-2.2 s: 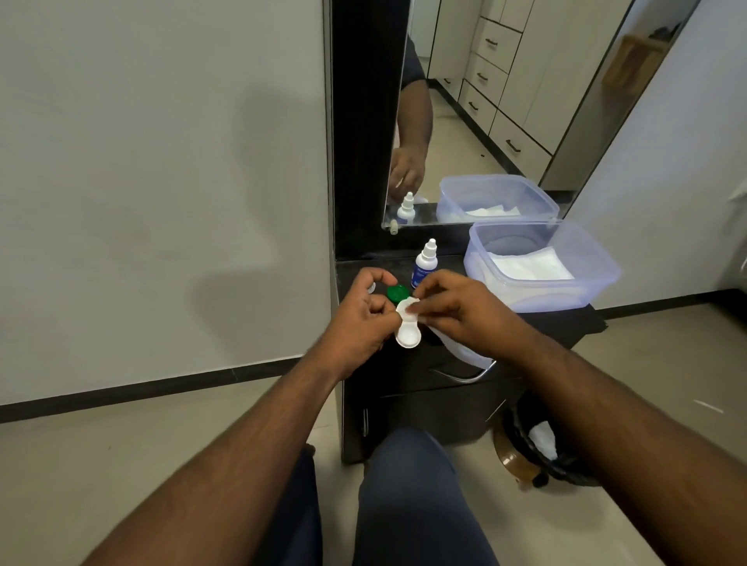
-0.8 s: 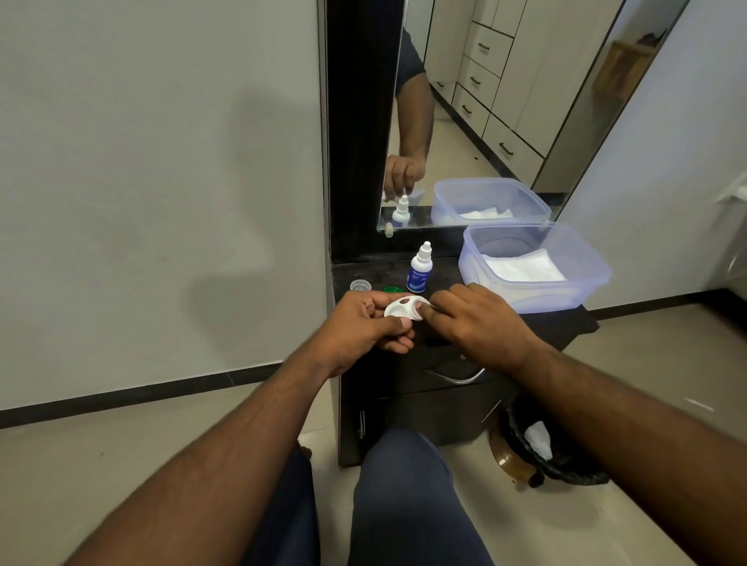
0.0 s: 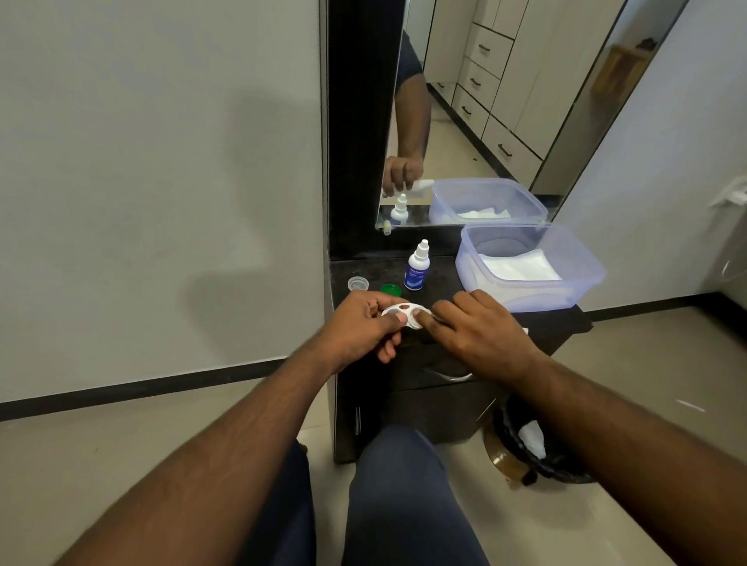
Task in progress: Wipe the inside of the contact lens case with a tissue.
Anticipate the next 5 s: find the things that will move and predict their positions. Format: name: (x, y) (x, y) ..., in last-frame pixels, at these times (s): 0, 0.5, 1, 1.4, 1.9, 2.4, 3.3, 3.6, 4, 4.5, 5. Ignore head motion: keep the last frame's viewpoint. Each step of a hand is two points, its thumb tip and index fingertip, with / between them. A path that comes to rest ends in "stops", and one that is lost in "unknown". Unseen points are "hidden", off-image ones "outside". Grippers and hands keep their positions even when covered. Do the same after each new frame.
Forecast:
white contact lens case: (407, 315) (403, 315) (401, 311) (403, 313) (402, 313) (398, 315) (408, 317) (406, 331) (401, 323) (406, 309) (401, 309)
white tissue: (441, 397) (448, 405) (460, 369) (469, 340) (447, 358) (434, 361) (457, 355) (458, 364) (425, 382) (416, 367) (410, 364)
left hand: (403, 313)/(414, 306) (396, 310)/(411, 305) (393, 307)/(408, 300) (395, 307)/(405, 301) (400, 310)/(401, 299) (397, 307)/(399, 305) (395, 303)/(401, 303) (397, 316)/(409, 317) (392, 307)/(402, 308) (401, 305)/(401, 303) (392, 295)/(401, 302)
right hand: (440, 331)/(424, 309) (425, 334)/(414, 323) (420, 326)/(407, 318) (450, 299)/(434, 287) (415, 313)/(410, 300) (418, 330)/(411, 313) (436, 332)/(425, 320) (439, 338)/(420, 331) (415, 342)/(410, 336) (419, 316)/(420, 304) (417, 316)/(416, 305)

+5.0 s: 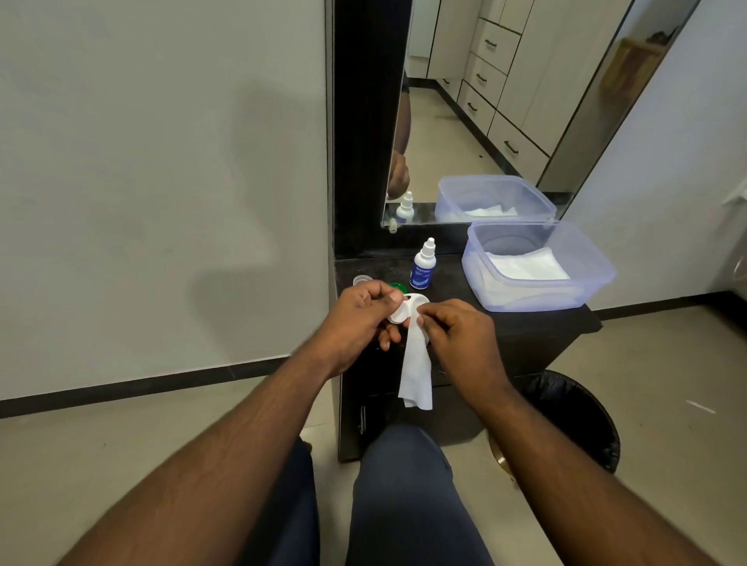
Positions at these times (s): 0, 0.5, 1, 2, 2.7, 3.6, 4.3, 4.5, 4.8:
white contact lens case: (406, 308) (407, 309) (415, 304) (405, 310) (406, 330) (407, 324) (408, 302) stops
white tissue: (416, 364) (416, 360) (397, 350) (404, 364) (458, 372) (433, 358) (398, 351) stops
left hand: (398, 294)/(406, 301) (399, 301)/(406, 307) (407, 312)/(410, 306) (395, 303)/(406, 299) (407, 303)/(415, 324) (406, 298)/(414, 318) (399, 309)/(398, 303) (397, 314)/(394, 305) (398, 314)/(400, 304)
right hand: (423, 315)/(421, 304) (419, 306)/(417, 300) (421, 300)/(421, 297) (414, 336)/(422, 329) (441, 335)/(439, 337) (421, 325)/(414, 317) (420, 306)/(415, 306) (411, 301)/(406, 301) (411, 303)/(404, 302)

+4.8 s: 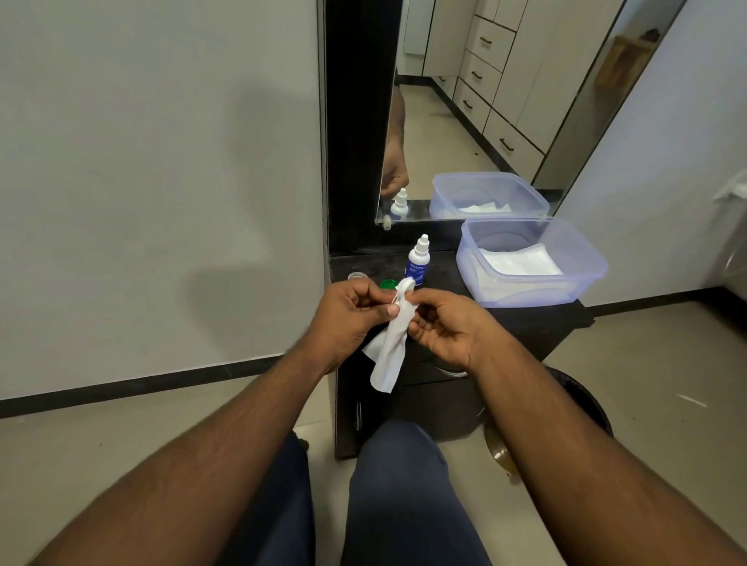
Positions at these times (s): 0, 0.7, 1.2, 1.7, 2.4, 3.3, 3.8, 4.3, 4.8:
white contact lens case: (400, 295) (391, 290) (398, 290) (405, 300) (412, 317) (408, 324) (403, 313) stops
white tissue: (390, 344) (450, 306) (408, 335) (428, 359) (441, 341) (459, 329) (451, 335) (445, 331) (436, 329)
left hand: (392, 310)/(394, 301) (384, 291)/(386, 288) (395, 294)/(395, 288) (397, 306)/(397, 290) (402, 314)/(406, 312) (397, 314)/(405, 314) (395, 307)/(401, 306) stops
right hand: (405, 300)/(399, 299) (471, 270)/(472, 265) (415, 287)/(414, 281) (419, 312)/(419, 302) (440, 290)/(442, 280) (427, 304)/(411, 295) (430, 306)/(418, 299) (417, 289)/(406, 280) (425, 302)/(415, 290)

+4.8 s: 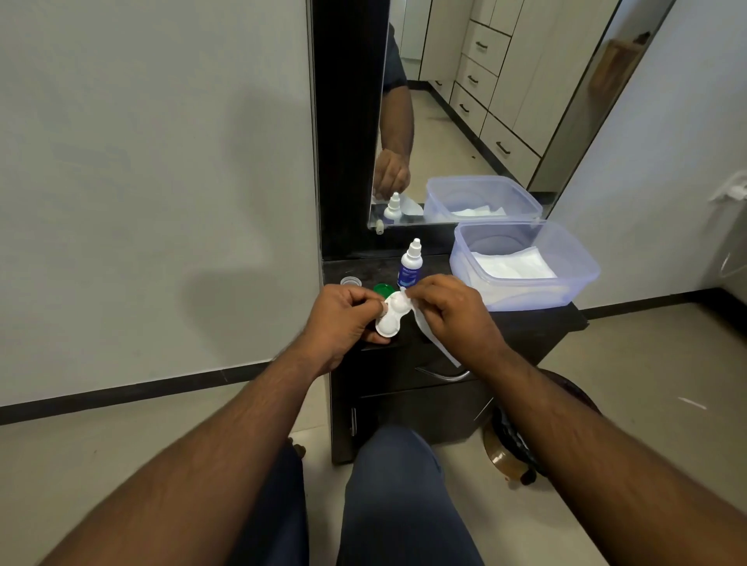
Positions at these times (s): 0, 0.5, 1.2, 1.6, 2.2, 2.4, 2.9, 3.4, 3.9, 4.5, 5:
white tissue: (428, 333) (423, 333) (419, 334) (421, 339) (427, 353) (427, 347) (432, 343) (432, 335) (435, 336) (432, 339) (437, 344)
right hand: (417, 306)/(407, 294) (416, 305)/(412, 295) (413, 309)/(410, 297) (408, 299)/(404, 290) (398, 304)/(389, 299) (401, 297)/(392, 291) (407, 289)/(398, 282) (408, 282)/(400, 274) (398, 285)/(387, 271) (394, 293)/(395, 281) (402, 294)/(413, 289)

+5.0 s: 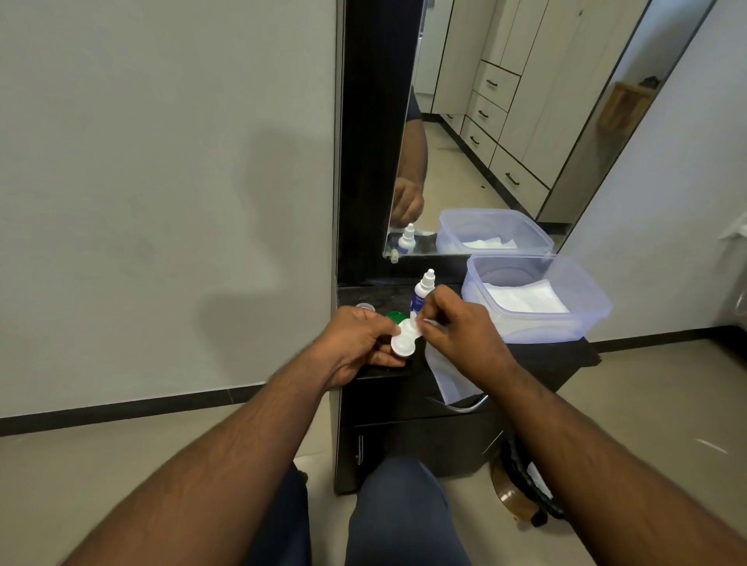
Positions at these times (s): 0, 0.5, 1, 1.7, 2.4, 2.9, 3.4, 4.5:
white tissue: (449, 375) (441, 384) (440, 361) (435, 375) (430, 381) (434, 391) (438, 387) (435, 383)
right hand: (415, 324)/(427, 319) (424, 329)/(433, 329) (431, 303)/(439, 307) (420, 311)/(418, 312) (417, 336)/(423, 331) (404, 331)/(404, 329) (420, 341)/(403, 326) (409, 345)/(395, 328)

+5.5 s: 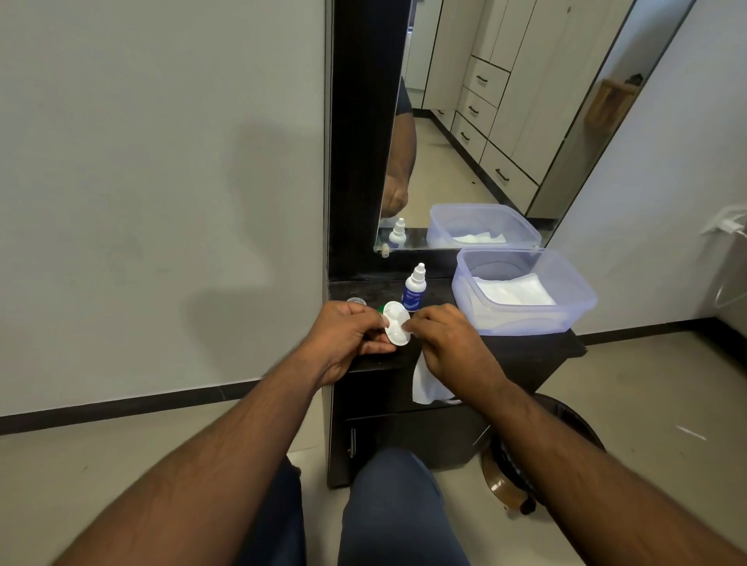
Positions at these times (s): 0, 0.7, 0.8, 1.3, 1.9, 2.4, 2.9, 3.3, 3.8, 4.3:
white tissue: (430, 383) (418, 380) (419, 384) (406, 386) (419, 380) (421, 383) (415, 393) (407, 393) (429, 404) (405, 400)
right hand: (422, 340)/(405, 327) (413, 330)/(402, 318) (412, 338)/(400, 327) (403, 343)/(390, 331) (415, 350)/(403, 337) (418, 343)/(407, 333) (402, 343)/(401, 331) (410, 337)/(407, 330) (395, 362)/(391, 342) (384, 335)/(386, 339)

